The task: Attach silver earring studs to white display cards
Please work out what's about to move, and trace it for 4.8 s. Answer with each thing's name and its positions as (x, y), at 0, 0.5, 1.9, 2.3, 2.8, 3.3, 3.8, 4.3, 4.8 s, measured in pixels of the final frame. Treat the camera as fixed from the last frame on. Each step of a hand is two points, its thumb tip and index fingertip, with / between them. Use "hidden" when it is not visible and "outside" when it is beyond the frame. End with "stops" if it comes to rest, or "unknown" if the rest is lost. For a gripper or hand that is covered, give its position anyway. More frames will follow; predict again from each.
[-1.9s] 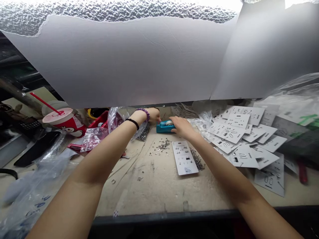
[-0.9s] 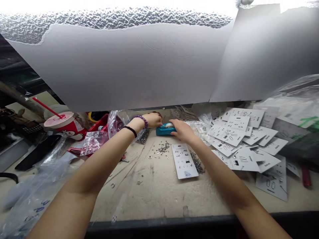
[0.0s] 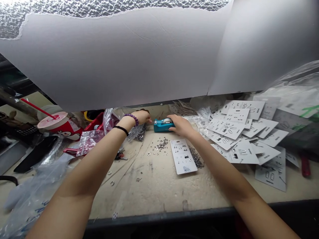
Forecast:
white earring display card: (183, 157) (183, 157) (176, 138) (175, 137) (174, 140) (174, 135) (173, 136) stops
left hand: (152, 121)/(149, 123) (151, 116)/(149, 118) (176, 149)/(169, 147) (175, 147)/(169, 145) (178, 149)/(170, 143) (176, 146)/(169, 144) stops
right hand: (170, 129)/(167, 118) (170, 129)/(167, 118) (188, 142)/(189, 143) (181, 146)/(182, 148) (180, 147)/(180, 149) (179, 147)/(181, 150) (180, 146)/(183, 143) (178, 149)/(176, 145) (177, 149)/(175, 146)

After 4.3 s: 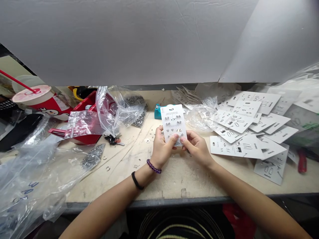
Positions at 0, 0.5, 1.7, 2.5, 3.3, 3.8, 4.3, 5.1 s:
white earring display card: (174, 125) (173, 125) (173, 125) (172, 128) (175, 132) (171, 143) stops
left hand: (179, 134)/(169, 129) (179, 135)/(169, 130) (176, 134)/(173, 130) (178, 136)/(171, 131) (174, 138)/(173, 131) (159, 102)/(160, 105) unknown
right hand: (181, 138)/(178, 134) (180, 139)/(177, 135) (183, 137)/(178, 135) (179, 141)/(176, 140) (183, 139)/(187, 127) (169, 117)/(169, 101) stops

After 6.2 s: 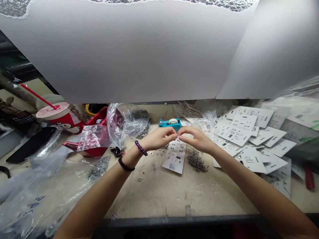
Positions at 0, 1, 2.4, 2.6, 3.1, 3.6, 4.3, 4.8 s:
left hand: (178, 135)/(175, 140) (172, 142)/(170, 141) (177, 146)/(171, 137) (177, 146)/(173, 138) (175, 148)/(177, 140) (177, 149)/(178, 140) (181, 152)/(178, 142) (180, 151)/(178, 144)
right hand: (179, 138)/(178, 138) (181, 144)/(183, 147) (184, 140)/(183, 144) (183, 141)/(184, 145) (184, 146)/(186, 149) (182, 147)/(184, 150) (183, 147)/(185, 149) (186, 141)/(184, 140)

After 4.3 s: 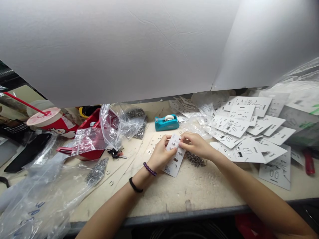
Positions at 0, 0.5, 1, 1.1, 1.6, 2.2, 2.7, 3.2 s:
white earring display card: (174, 155) (174, 154) (176, 158) (176, 158) (175, 159) (176, 166) stops
left hand: (178, 148)/(175, 139) (177, 148)/(175, 141) (180, 148)/(177, 147) (180, 148)/(178, 147) (182, 144)/(177, 145) (157, 119)/(159, 119) (163, 117)/(158, 120) (154, 121)/(150, 123)
right hand: (180, 144)/(182, 145) (182, 137)/(180, 136) (181, 140)/(178, 139) (181, 139)/(178, 139) (180, 140)/(177, 140) (178, 133)/(174, 129) (169, 127)/(166, 114) (169, 127)/(166, 114)

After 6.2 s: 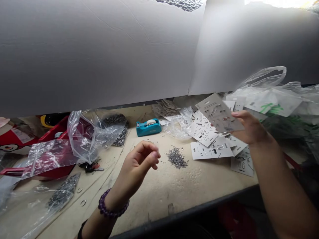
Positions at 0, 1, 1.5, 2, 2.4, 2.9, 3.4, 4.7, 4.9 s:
white earring display card: (219, 114) (162, 134) (156, 139) (150, 144) (151, 147) (152, 145) (156, 146) (149, 146) (148, 147)
left hand: (158, 152)/(158, 153) (160, 151)/(159, 143) (154, 144)/(150, 136) (153, 143)/(133, 127) (151, 139)/(141, 129) (153, 144)/(140, 128) (155, 145)/(146, 132) (149, 146)/(137, 134) (149, 146)/(140, 133)
right hand: (225, 114)/(211, 111) (169, 131)/(163, 129) (165, 136)/(158, 133) (160, 141)/(153, 138) (158, 144)/(150, 142) (157, 145)/(151, 141) (160, 145)/(155, 141) (159, 150)/(150, 147) (159, 150)/(150, 145)

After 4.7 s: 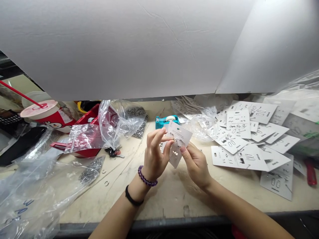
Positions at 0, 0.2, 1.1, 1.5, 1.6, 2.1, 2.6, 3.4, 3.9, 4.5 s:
white earring display card: (176, 143) (175, 144) (176, 145) (179, 139) (178, 140) (178, 140) (178, 140) (178, 141) (178, 140) (182, 138)
left hand: (171, 143)/(165, 129) (171, 143)/(167, 129) (171, 142)/(171, 132) (174, 142)/(167, 129) (175, 141)/(168, 129) (174, 141)/(169, 130) (174, 142)/(172, 132) (174, 142)/(173, 132) stops
right hand: (182, 149)/(172, 144) (181, 148)/(172, 142) (179, 149)/(174, 141) (184, 141)/(178, 137) (183, 142)/(177, 138) (183, 143)/(177, 138) (182, 143)/(176, 137) (182, 144)/(176, 137) (182, 144)/(176, 138) (180, 146)/(181, 135)

